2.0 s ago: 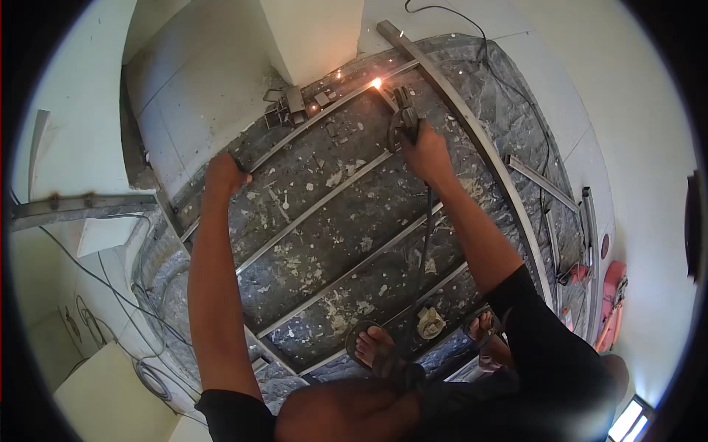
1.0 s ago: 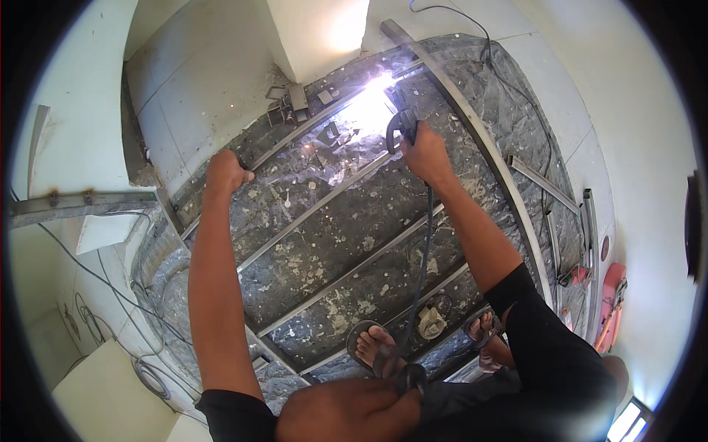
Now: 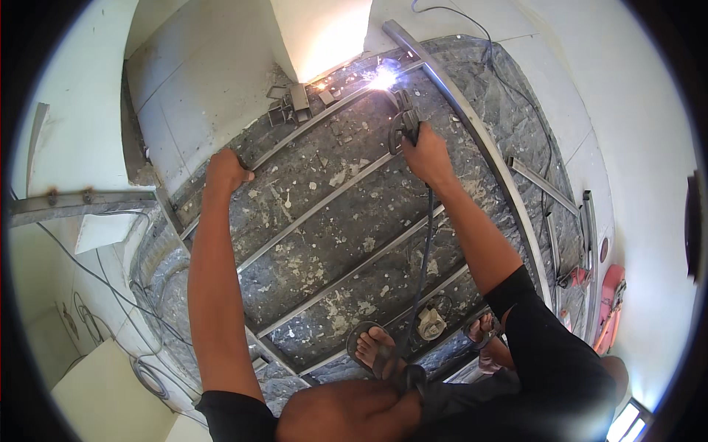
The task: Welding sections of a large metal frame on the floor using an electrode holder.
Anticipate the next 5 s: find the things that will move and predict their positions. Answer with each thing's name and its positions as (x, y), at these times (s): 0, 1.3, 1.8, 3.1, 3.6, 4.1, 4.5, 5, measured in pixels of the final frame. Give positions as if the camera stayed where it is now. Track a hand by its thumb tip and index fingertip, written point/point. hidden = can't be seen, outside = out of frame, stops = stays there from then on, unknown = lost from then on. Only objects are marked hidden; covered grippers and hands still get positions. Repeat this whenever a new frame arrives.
black electrode holder with cable: (407, 120) (408, 115) (404, 121) (410, 117) (460, 82) (447, 87) stops
right hand: (403, 138)/(417, 136) (404, 136)/(417, 132) (401, 137)/(415, 133) (406, 128)/(421, 125) (454, 94)/(468, 95) (445, 104)/(456, 102) unknown

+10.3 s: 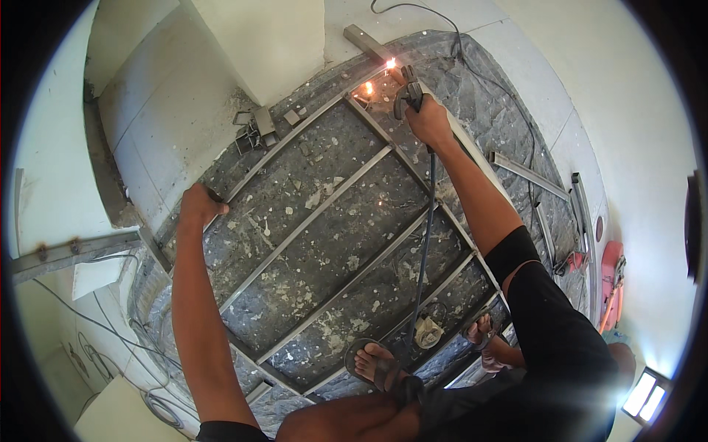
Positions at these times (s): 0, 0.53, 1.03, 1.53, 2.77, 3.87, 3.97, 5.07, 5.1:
black electrode holder with cable: (413, 93) (411, 89) (409, 89) (457, 114) (196, 254) stops
left hand: (224, 212)/(213, 201) (226, 211)/(213, 201) (224, 212)/(213, 201) (228, 207)/(212, 200) (286, 235)/(276, 233) (289, 236)/(277, 234) stops
right hand: (408, 108)/(421, 105) (405, 103)/(419, 102) (405, 105)/(418, 104) (445, 123)/(446, 131) (208, 260)/(203, 242) stops

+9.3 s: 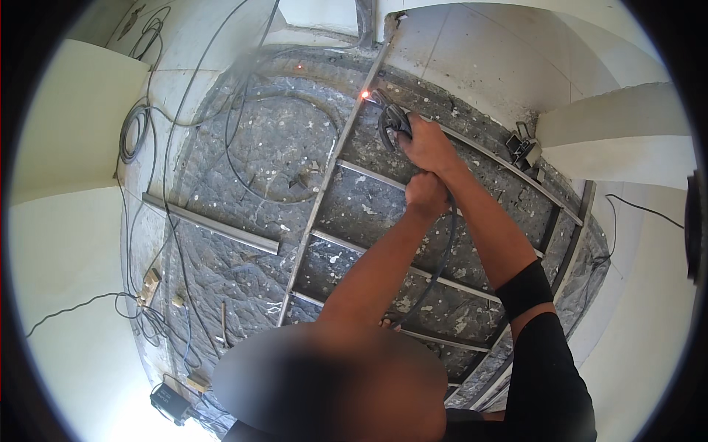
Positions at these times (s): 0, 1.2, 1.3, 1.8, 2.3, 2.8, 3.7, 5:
black electrode holder with cable: (396, 119) (496, 151) (531, 181) (575, 368) (547, 387) (569, 423) hidden hidden
small dark welding lens: hidden (455, 180) (455, 178) (456, 134) (443, 125) (469, 290) outside outside
left hand: (445, 205)/(439, 188) (457, 185)/(441, 182) (460, 185)/(442, 179) (455, 139)/(453, 127) (444, 125)/(437, 116) (478, 300)/(478, 277) outside outside
right hand: (399, 135)/(409, 125) (490, 173)/(501, 164) (520, 205)/(534, 191) (562, 373)/(566, 369) (540, 388)/(541, 385) (566, 425)/(562, 420) unknown

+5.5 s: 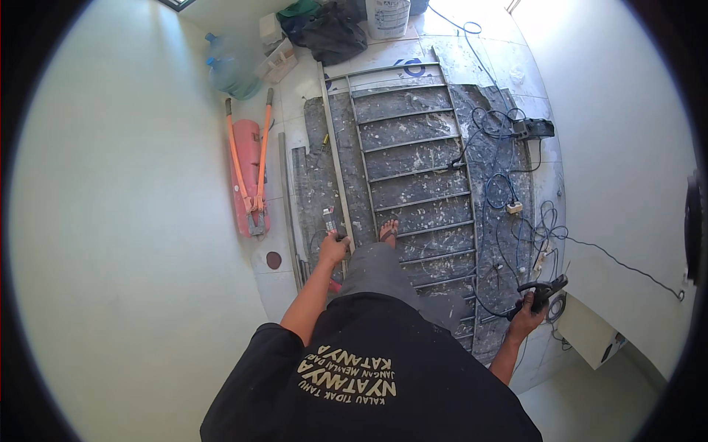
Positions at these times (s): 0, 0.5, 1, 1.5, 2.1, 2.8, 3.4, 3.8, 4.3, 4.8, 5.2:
black electrode holder with cable: (541, 295) (526, 205) (497, 91) (477, 48) (456, 75) (418, 73) (451, 75) stops
small dark welding lens: (340, 238) (311, 234) (322, 168) (323, 198) (331, 90) hidden hidden (366, 134) stops
left hand: (347, 237)/(345, 238) (317, 230)/(316, 234) (327, 160)/(325, 166) (328, 189)/(330, 197) (337, 90)/(334, 92) (381, 100)/(380, 95) (376, 108)/(377, 102) (370, 136)/(369, 132) stops
right hand: (532, 291)/(537, 291) (513, 209)/(521, 206) (487, 99)/(492, 96) (468, 53)/(474, 54) (452, 82)/(459, 80) (417, 79)/(419, 75) (447, 79)/(452, 81) (448, 80)/(454, 84) (446, 79)/(452, 83) (446, 80)/(452, 83) (443, 78)/(445, 82)

